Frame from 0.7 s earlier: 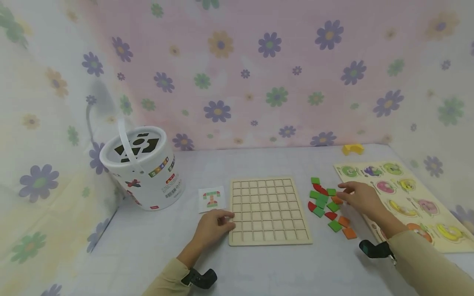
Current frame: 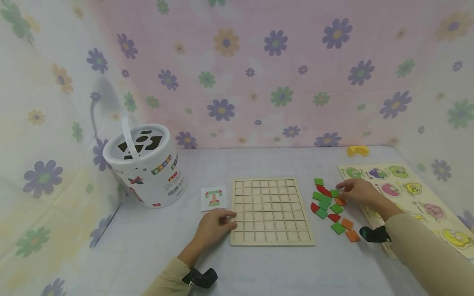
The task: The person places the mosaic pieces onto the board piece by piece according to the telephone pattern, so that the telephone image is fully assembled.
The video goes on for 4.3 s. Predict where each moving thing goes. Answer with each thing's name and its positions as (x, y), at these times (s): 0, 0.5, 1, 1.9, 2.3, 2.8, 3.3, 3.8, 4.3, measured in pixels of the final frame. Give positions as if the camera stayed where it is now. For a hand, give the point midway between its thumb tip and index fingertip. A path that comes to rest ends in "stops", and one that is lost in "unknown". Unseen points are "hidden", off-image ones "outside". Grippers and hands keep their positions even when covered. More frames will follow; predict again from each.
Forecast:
bright green square tile: (334, 193) (335, 194) (336, 193) (295, 194) (287, 197) stops
right hand: (343, 194) (343, 196) (342, 196) (301, 195) (293, 198) stops

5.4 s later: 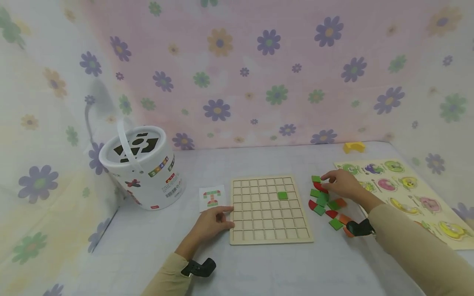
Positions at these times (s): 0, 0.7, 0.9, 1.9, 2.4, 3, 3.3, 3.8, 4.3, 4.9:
red quarter-circle tile: (324, 190) (325, 190) (325, 190) (328, 185) (311, 183) (287, 186) (282, 187) stops
right hand: (326, 184) (329, 190) (328, 191) (330, 187) (313, 186) (290, 187) (285, 188) stops

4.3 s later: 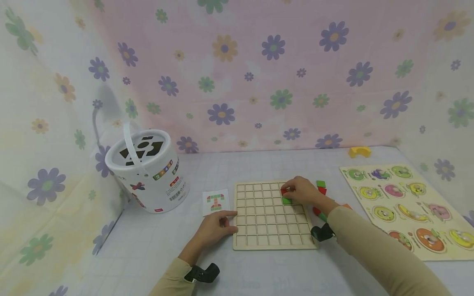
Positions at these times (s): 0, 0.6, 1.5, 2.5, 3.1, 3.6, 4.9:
mint green square tile: (328, 202) (328, 202) (328, 202) (328, 202) (328, 202) (328, 200) (322, 190)
right hand: (287, 193) (287, 193) (287, 193) (313, 187) (334, 196) (335, 202) (326, 193)

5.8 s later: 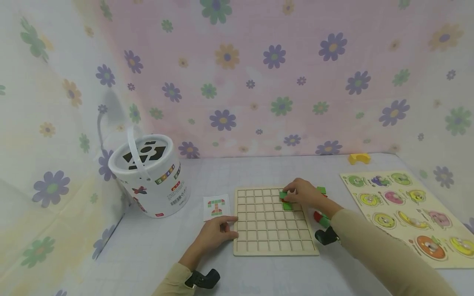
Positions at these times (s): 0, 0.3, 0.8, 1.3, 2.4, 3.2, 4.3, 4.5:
right hand: (289, 196) (283, 198) (281, 200) (281, 200) (281, 201) (285, 198) (336, 216) (334, 215)

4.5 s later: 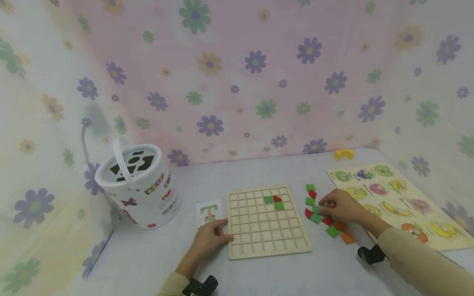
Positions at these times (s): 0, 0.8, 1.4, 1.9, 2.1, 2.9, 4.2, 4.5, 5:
mint green square tile: (317, 210) (317, 209) (319, 209) (301, 197) (285, 198) (260, 200) stops
right hand: (324, 210) (322, 212) (324, 212) (306, 200) (291, 200) (266, 201) (266, 201) (271, 197) (306, 195)

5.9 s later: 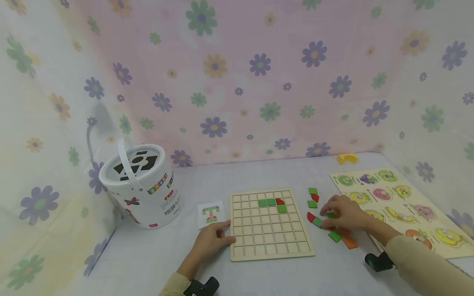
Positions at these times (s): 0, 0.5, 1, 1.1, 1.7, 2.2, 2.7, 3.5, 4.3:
mint green square tile: (318, 222) (321, 211) (319, 199) (314, 197) (290, 195) (276, 194) (256, 204) stops
right hand: (325, 222) (328, 215) (324, 202) (320, 200) (297, 198) (283, 197) (263, 206) stops

